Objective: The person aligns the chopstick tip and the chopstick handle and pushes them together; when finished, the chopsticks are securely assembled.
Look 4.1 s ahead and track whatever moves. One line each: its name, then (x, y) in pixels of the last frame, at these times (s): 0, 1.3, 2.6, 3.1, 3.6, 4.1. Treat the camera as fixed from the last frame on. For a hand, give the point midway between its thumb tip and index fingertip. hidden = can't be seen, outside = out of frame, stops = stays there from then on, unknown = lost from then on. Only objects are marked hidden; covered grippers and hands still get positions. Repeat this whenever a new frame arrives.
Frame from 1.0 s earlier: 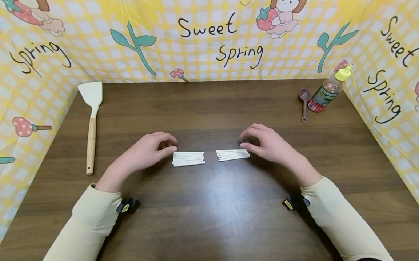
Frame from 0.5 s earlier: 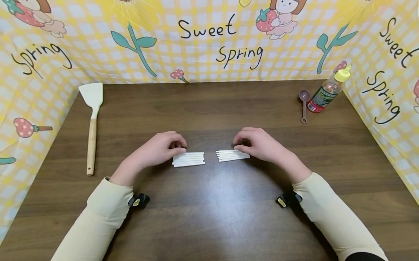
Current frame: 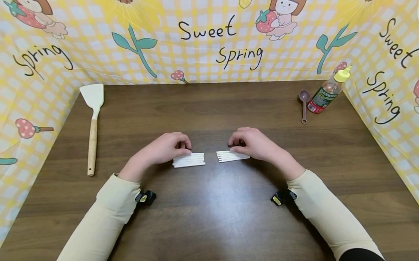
white chopstick handle: (191, 154) (192, 153) (193, 148) (191, 137) (193, 132) (196, 136)
white chopstick tip: (229, 152) (228, 151) (226, 147) (227, 138) (226, 134) (224, 137)
left hand: (183, 152) (183, 151) (183, 149) (180, 137) (186, 133) (190, 137)
right hand: (223, 149) (224, 149) (224, 147) (226, 137) (220, 135) (219, 138)

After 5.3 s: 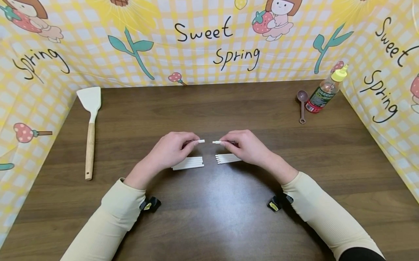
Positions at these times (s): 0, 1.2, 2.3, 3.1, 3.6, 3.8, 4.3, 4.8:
white chopstick handle: (200, 141) (205, 146) (206, 148) stops
left hand: (193, 143) (197, 148) (198, 150) stops

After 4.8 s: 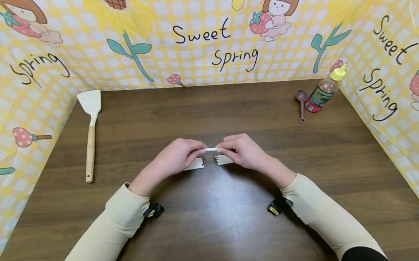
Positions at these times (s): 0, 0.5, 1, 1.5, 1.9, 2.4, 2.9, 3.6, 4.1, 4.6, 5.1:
white chopstick handle: (208, 149) (208, 150) (207, 150) (207, 150) (208, 151) (208, 150) (203, 148) (197, 143) (188, 137) (176, 135) (168, 135)
white chopstick tip: (215, 149) (215, 150) (215, 150) (215, 150) (215, 150) (214, 149) (214, 147) (215, 142) (210, 134) (197, 129) (187, 127)
left hand: (199, 152) (199, 152) (199, 152) (199, 152) (200, 152) (201, 152) (198, 149) (190, 144) (179, 139) (168, 136) (160, 135)
right hand: (210, 152) (210, 152) (210, 151) (210, 152) (209, 152) (209, 151) (209, 149) (212, 142) (216, 137) (214, 142) (213, 143)

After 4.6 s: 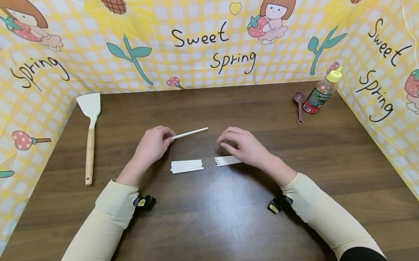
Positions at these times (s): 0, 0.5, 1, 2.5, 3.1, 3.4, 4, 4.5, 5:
white chopstick handle: (175, 137) (167, 136) (166, 137) (158, 142) stops
white chopstick tip: (196, 131) (186, 129) stops
white chopstick handle: (187, 162) (187, 162) (187, 162) (192, 161) (193, 158) (193, 158) (191, 157) (191, 148) (193, 144)
white chopstick tip: (225, 157) (225, 157) (225, 157) (224, 158) (224, 153) (223, 153) (225, 154) (224, 147) (224, 140)
left hand: (167, 138) (159, 137) (159, 138) (185, 158) (184, 156) (184, 156) (181, 157) (181, 149) (183, 144)
right hand: (213, 144) (212, 145) (213, 146) (217, 155) (218, 153) (218, 153) (220, 152) (219, 147) (217, 140)

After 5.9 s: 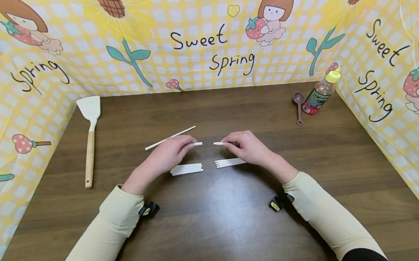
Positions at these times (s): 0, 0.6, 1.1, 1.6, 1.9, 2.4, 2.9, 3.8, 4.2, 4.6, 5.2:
white chopstick handle: (196, 144) (201, 148) (203, 150) (205, 151) stops
white chopstick tip: (220, 144) (218, 146) (215, 149) (214, 150) stops
left hand: (189, 146) (193, 150) (195, 152) stops
right hand: (215, 145) (213, 148) (211, 150) (211, 151) stops

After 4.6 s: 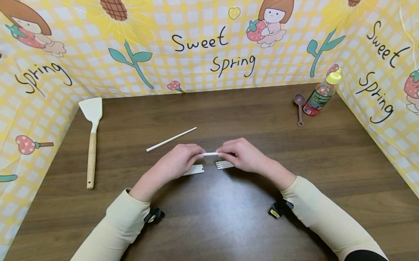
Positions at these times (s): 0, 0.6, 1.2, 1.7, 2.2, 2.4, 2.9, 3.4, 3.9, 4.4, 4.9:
white chopstick handle: (206, 154) (207, 154) (204, 154) (203, 155) (194, 144) (186, 143) (176, 144) (170, 144) (168, 142) (157, 148) (157, 148)
white chopstick tip: (215, 154) (216, 153) (216, 153) (215, 154) (214, 139) (206, 137) (194, 135) (186, 134) stops
left hand: (199, 155) (199, 155) (198, 155) (195, 156) (184, 146) (177, 145) (168, 145) (161, 146) (164, 144) (184, 155) (190, 163)
right hand: (211, 155) (211, 155) (210, 154) (211, 154) (216, 140) (216, 140) (216, 144) (216, 146) (215, 149) (216, 153) (217, 158)

